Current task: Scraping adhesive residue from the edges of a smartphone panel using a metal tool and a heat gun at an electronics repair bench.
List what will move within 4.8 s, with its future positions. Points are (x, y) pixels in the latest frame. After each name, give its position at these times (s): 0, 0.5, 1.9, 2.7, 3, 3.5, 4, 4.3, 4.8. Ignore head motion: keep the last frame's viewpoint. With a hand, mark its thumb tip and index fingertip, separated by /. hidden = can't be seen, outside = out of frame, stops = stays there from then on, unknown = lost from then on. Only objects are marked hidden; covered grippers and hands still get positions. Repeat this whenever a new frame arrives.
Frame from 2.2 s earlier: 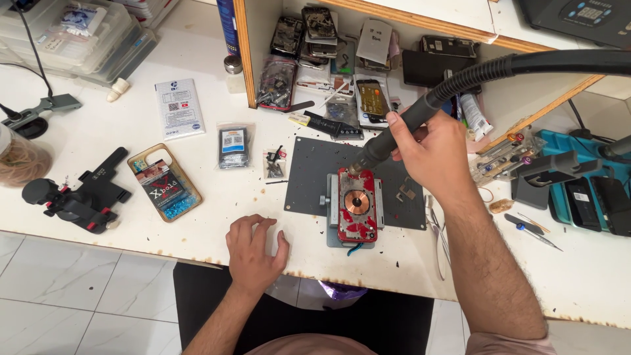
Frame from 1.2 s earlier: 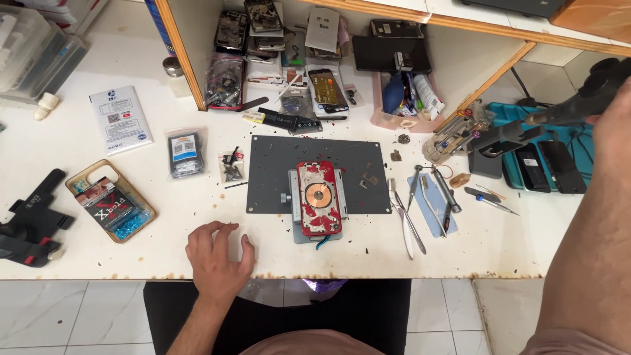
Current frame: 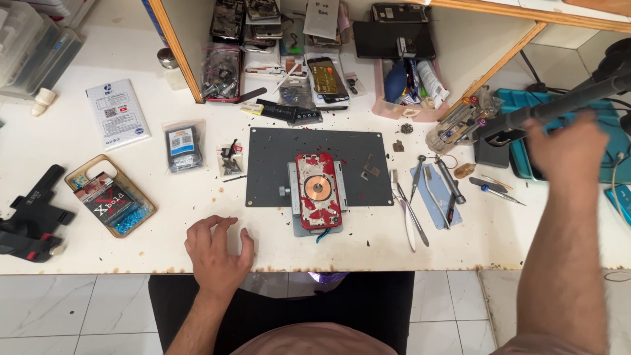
thin metal scraper blade tool: (413, 215) (410, 209) (336, 180) (326, 182) (326, 182) (329, 181) (333, 176) (337, 175) (328, 182)
left hand: (242, 231)/(234, 221) (244, 232)/(240, 222) (296, 192)/(288, 179) (301, 191)/(289, 173) stops
right hand: (528, 119)/(570, 129) (415, 219)/(420, 210) (346, 181)/(340, 167) (347, 182)/(335, 174) (348, 191)/(336, 182) (353, 183)/(337, 174) (357, 178)/(339, 171) (356, 176)/(340, 169) (351, 185)/(335, 174)

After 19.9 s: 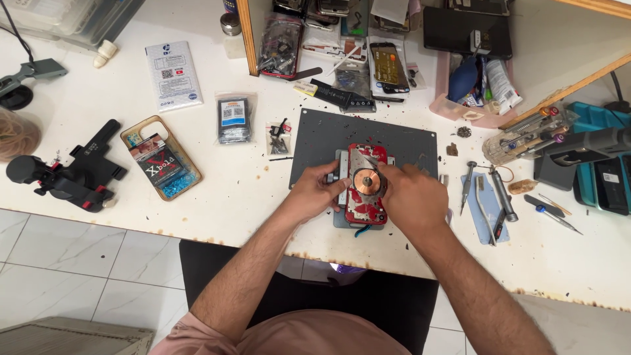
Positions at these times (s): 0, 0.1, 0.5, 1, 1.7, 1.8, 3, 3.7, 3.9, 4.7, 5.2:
thin metal scraper blade tool: (381, 173) (381, 172) (390, 167) (384, 168) (394, 171) stops
right hand: (394, 178)/(383, 170) (394, 178)/(384, 171) (393, 170)/(387, 165) (390, 173)/(384, 166) (403, 177)/(396, 171) (402, 177)/(395, 170) (404, 171)/(395, 167) (405, 172)/(397, 167) (404, 171)/(396, 166) stops

